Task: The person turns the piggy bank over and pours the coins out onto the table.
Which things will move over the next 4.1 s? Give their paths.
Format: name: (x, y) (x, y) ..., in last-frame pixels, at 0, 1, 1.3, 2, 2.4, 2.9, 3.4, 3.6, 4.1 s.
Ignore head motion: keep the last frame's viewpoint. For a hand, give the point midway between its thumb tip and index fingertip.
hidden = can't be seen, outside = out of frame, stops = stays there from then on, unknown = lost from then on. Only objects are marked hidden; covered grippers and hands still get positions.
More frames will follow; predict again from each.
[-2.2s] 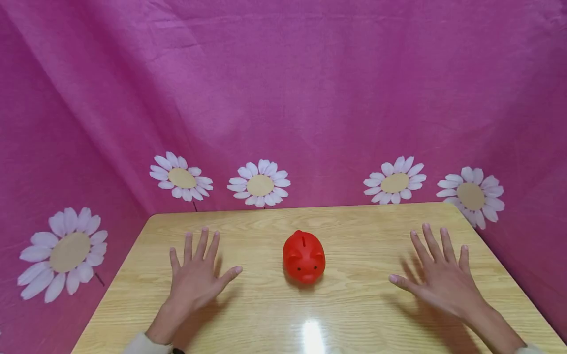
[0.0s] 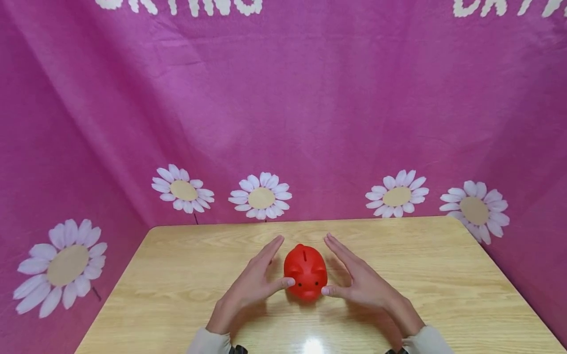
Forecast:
red piggy bank: (306, 272) (306, 272) (305, 272) (307, 256) (308, 243) (308, 240) (307, 239) (307, 240) (308, 244)
left hand: (293, 253) (299, 264) (299, 262) (297, 247) (296, 233) (297, 230) (295, 228) stops
right hand: (325, 259) (318, 266) (318, 266) (323, 247) (325, 235) stops

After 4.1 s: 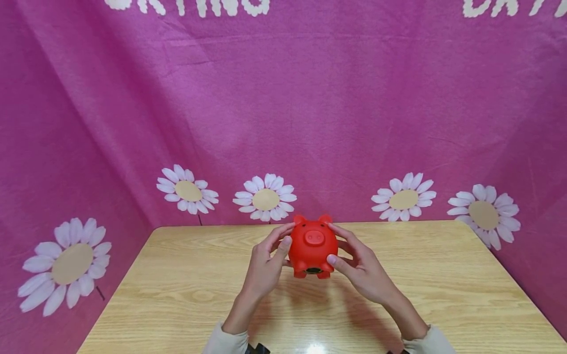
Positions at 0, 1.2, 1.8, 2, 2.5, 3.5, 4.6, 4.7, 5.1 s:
black round stopper: (314, 270) (319, 271) (318, 268) (316, 266) (310, 259) (317, 256) (319, 251) stops
left hand: (299, 228) (310, 239) (306, 239) (304, 237) (297, 233) (303, 233) (309, 243) stops

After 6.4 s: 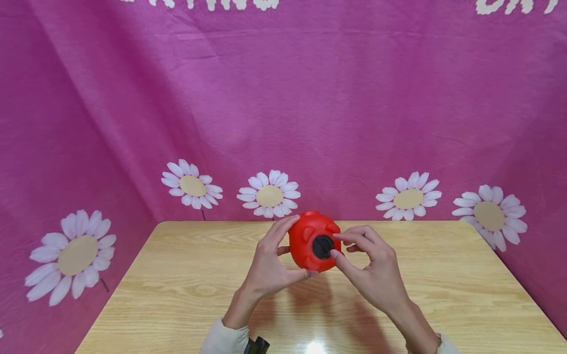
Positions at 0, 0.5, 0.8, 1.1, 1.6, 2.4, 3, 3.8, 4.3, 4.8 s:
black round stopper: (322, 247) (323, 248) (324, 248) (325, 248) (325, 249) (327, 254) (328, 254) (328, 254) (330, 255) (334, 251)

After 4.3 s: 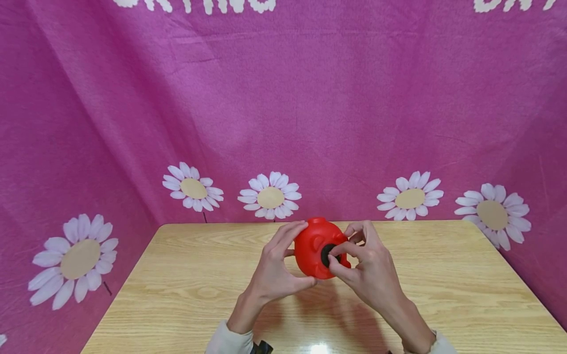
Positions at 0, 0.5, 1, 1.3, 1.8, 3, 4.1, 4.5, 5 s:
black round stopper: (330, 256) (334, 252) (339, 251) (341, 249) (362, 251) (407, 267) (404, 289) stops
right hand: (335, 254) (338, 250) (340, 250) (345, 249) (363, 251) (405, 265) (405, 277) (404, 275) (391, 267)

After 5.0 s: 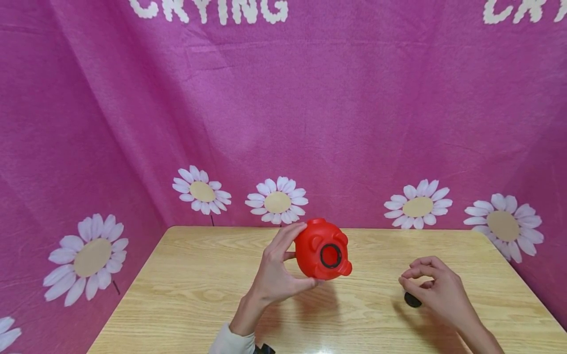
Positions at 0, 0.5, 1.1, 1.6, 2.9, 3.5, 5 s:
right hand: (398, 275) (376, 265) (358, 250) (350, 243) (346, 243) stops

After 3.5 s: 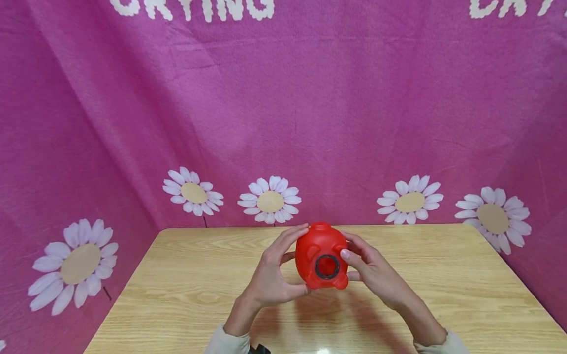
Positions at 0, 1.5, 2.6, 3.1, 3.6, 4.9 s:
red piggy bank: (322, 256) (322, 250) (319, 248) (321, 250) (319, 251) (317, 242)
left hand: (315, 253) (310, 240) (313, 242) (317, 251) (310, 240) (310, 232)
right hand: (336, 240) (338, 237) (334, 239) (330, 247) (327, 248) (330, 236)

